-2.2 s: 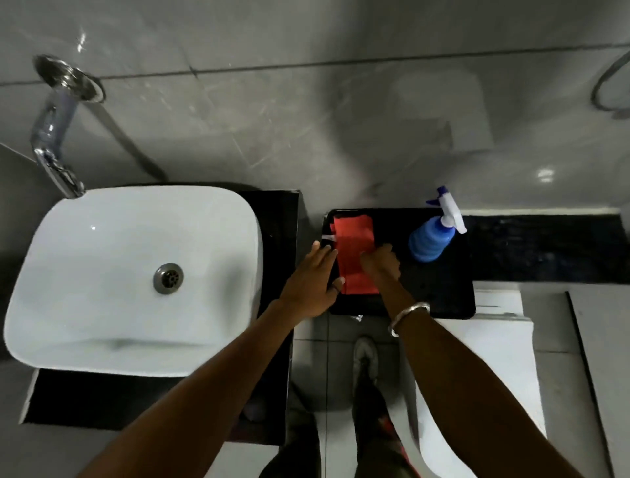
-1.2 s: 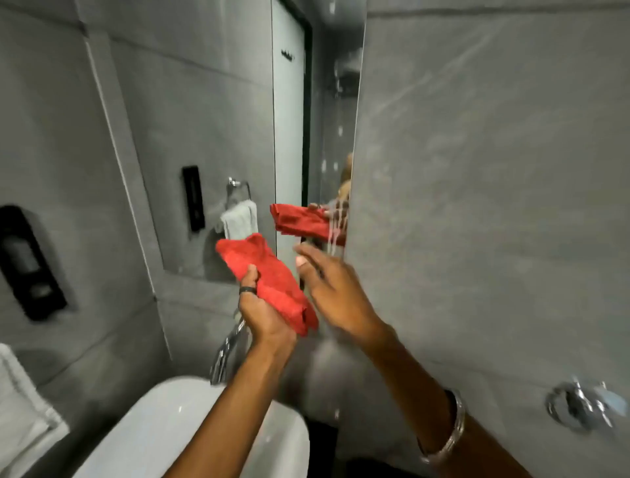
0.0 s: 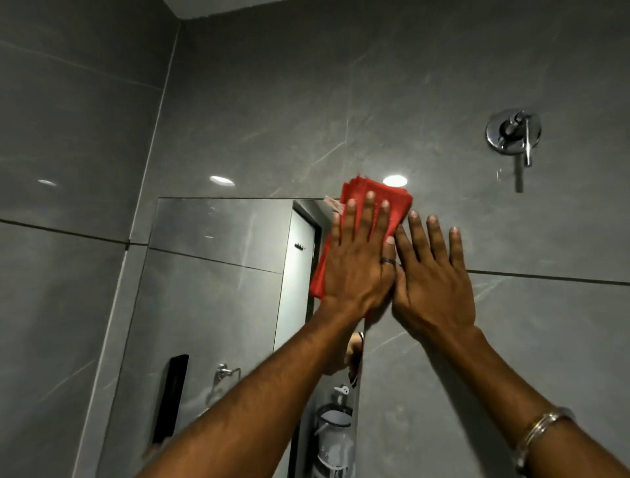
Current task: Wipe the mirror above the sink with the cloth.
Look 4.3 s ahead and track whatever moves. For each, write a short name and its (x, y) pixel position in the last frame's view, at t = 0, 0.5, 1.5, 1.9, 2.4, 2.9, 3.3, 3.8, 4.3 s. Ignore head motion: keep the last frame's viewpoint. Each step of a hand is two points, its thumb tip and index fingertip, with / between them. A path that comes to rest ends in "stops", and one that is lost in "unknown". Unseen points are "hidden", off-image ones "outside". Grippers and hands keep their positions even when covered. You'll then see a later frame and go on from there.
red cloth: (358, 235) (350, 286) (333, 446) outside (337, 436) (349, 255) (319, 220) (243, 226) (171, 227)
left hand: (389, 242)/(372, 200) (376, 288)/(358, 249) (363, 453)/(338, 406) outside (362, 434)/(341, 387) (372, 248)/(354, 210) (343, 212)/(326, 175) (259, 216)/(247, 186) (181, 213)/(169, 188)
right hand: (393, 262)/(404, 221) (400, 289)/(411, 248) (388, 423)/(399, 376) (386, 466)/(397, 416) (397, 467)/(402, 410) (399, 314)/(397, 277) (384, 221)/(389, 188) (278, 198)/(276, 169) (204, 204)/(218, 170)

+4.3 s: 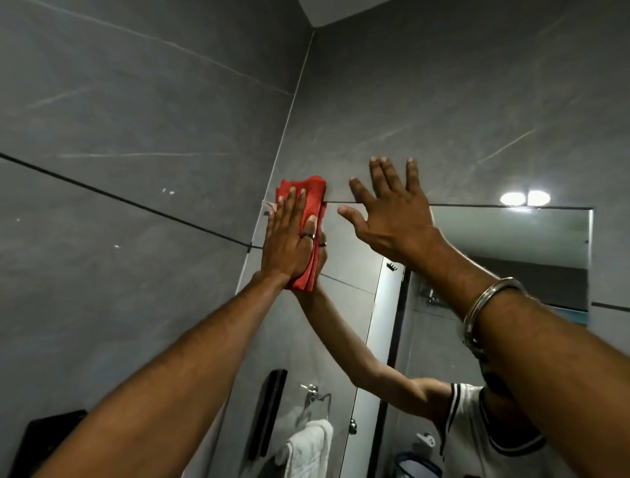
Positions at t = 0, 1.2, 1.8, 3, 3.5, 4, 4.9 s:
red cloth: (298, 232) outside outside (316, 313) (333, 249) (518, 274) outside
left hand: (310, 217)/(298, 191) outside/(235, 436) outside (347, 318)/(330, 275) (355, 227)/(338, 201) (583, 264)/(539, 215) outside
right hand: (340, 207)/(354, 172) (270, 475)/(282, 408) outside (406, 297)/(415, 250) (481, 319)/(484, 265) outside/(628, 326) outside

